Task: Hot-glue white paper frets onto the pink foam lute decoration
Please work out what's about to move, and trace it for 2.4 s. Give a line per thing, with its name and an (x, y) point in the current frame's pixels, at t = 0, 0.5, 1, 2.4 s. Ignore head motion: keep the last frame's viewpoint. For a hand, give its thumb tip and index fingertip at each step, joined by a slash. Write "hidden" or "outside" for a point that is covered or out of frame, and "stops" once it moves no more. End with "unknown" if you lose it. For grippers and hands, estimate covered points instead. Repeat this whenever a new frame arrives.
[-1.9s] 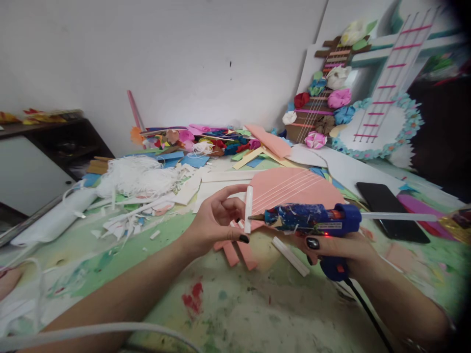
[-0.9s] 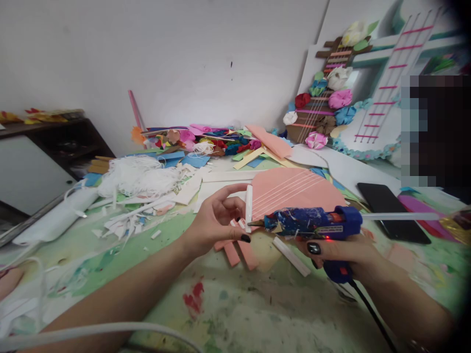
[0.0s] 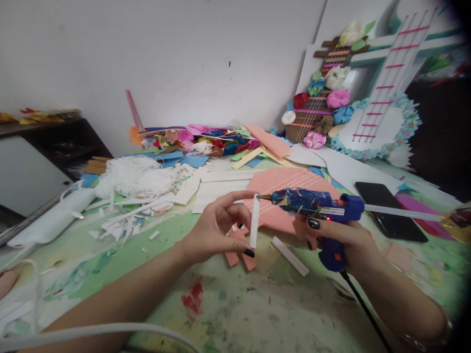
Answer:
blue hot glue gun: (324, 207) (320, 215) (322, 212) (320, 226)
white paper fret strip: (255, 222) (253, 219) (253, 220) (245, 207)
left hand: (255, 254)/(257, 195) (254, 251)/(254, 194) (254, 252)/(256, 194) (247, 239)/(245, 187)
right hand: (307, 223)/(314, 242) (306, 233)/(315, 250) (305, 228)/(314, 247) (308, 251)/(304, 251)

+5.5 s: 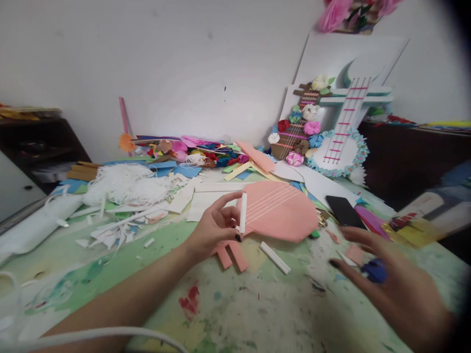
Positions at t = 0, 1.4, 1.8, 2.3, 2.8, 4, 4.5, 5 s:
white paper fret strip: (243, 214) (253, 226) (256, 231) (255, 230) (255, 232) (250, 230) (251, 216) (240, 217)
left hand: (247, 238)/(244, 196) (255, 254)/(254, 206) (257, 259)/(256, 209) (257, 255)/(254, 208) (258, 259)/(252, 209) (253, 247)/(246, 211) (236, 220)/(237, 202) (223, 213)/(228, 213)
right hand: (338, 263)/(343, 236) (263, 224)/(258, 204) (259, 228)/(256, 217) (259, 228)/(255, 213) (259, 229)/(257, 208) (255, 253)/(258, 207) (257, 236)/(258, 191) (251, 225)/(231, 193)

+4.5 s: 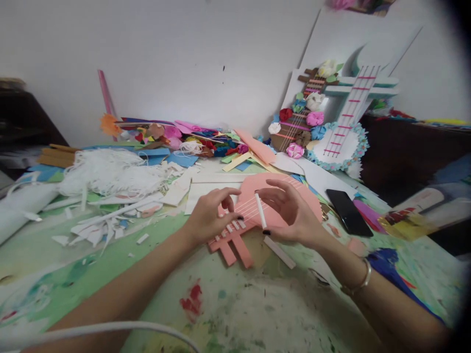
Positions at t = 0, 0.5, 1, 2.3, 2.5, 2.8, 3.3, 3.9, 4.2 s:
white paper fret strip: (261, 211) (245, 213) (243, 214) (245, 212) (245, 213) (245, 213) (244, 214) (245, 216) (247, 219)
left hand: (241, 214)/(242, 196) (225, 207)/(229, 206) (226, 208)/(230, 208) (227, 209)/(231, 209) (227, 209)/(231, 210) (227, 209)/(232, 210) (227, 210)/(232, 210) (226, 209)/(236, 209) (225, 213)/(240, 216)
right hand: (267, 233)/(268, 184) (255, 220)/(234, 185) (251, 221)/(229, 186) (253, 220)/(230, 188) (253, 220)/(230, 190) (251, 222)/(229, 192) stops

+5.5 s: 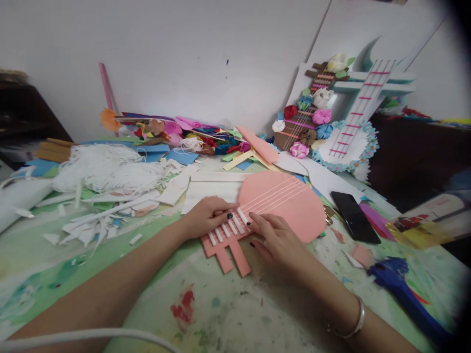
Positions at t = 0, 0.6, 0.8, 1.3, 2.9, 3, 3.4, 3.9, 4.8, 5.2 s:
blue hot glue gun: (394, 277) (394, 277) (394, 277) (394, 277) (396, 281) (394, 278) (432, 287) outside (305, 207) (305, 207)
white paper fret strip: (279, 259) (279, 259) (279, 259) (279, 259) (284, 267) (283, 266) (283, 266) (283, 266) (269, 250) (272, 251)
left hand: (228, 214)/(241, 206) (234, 214)/(244, 208) (244, 236)/(258, 229) (240, 224)/(250, 208) (280, 269)/(283, 266) (279, 268)/(277, 265) (285, 272)/(276, 273) (285, 267)/(289, 265) (279, 249)/(263, 239) (277, 277)/(280, 225)
right hand: (258, 238)/(248, 214) (293, 220)/(286, 224) (307, 222)/(303, 234) (314, 221)/(306, 232) (408, 306)/(428, 305) (399, 299)/(415, 298) (436, 315)/(445, 305) outside (282, 236)/(286, 222) (283, 233)/(288, 220)

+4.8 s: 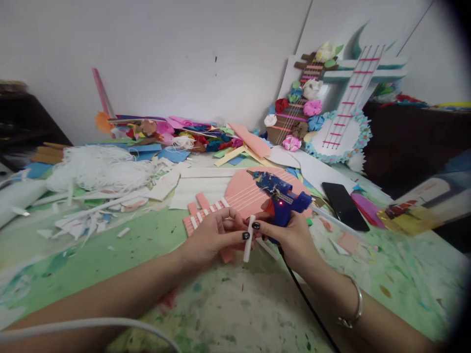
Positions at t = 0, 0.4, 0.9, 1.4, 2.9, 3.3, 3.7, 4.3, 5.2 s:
blue hot glue gun: (282, 194) (283, 196) (282, 195) (283, 196) (285, 203) (285, 202) (285, 203) (283, 205) (283, 207)
white paper fret strip: (249, 238) (253, 240) (253, 238) (252, 234) (236, 207) stops
left hand: (253, 234)/(241, 226) (253, 262)/(257, 213) (250, 261)/(255, 214) (252, 260)/(254, 211) (241, 228)/(234, 187) stops
right hand: (255, 222)/(263, 210) (258, 220)/(267, 209) (257, 219)/(265, 209) (259, 221)/(265, 208) (271, 215)/(269, 213) (271, 214)/(266, 208) (271, 213)/(268, 215) (268, 218)/(268, 221) (268, 220)/(267, 220)

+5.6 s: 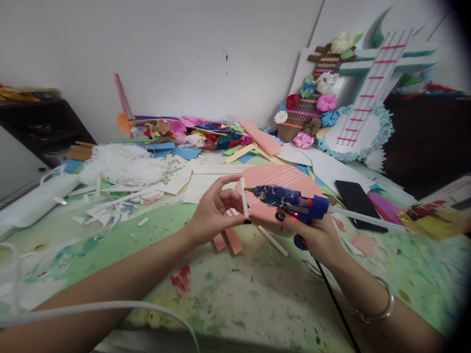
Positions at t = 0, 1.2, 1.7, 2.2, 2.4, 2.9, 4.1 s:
left hand: (253, 221)/(243, 180) (251, 222)/(243, 180) (247, 219)/(241, 179) (246, 217)/(238, 177) (246, 217)/(238, 177) (244, 215)/(237, 176) (244, 214)/(237, 176)
right hand: (278, 215)/(274, 208) (278, 216)/(274, 214) (282, 212)/(280, 212) (280, 219)/(281, 219) (282, 219)/(281, 218) (283, 221)/(288, 225) (286, 222)/(291, 230)

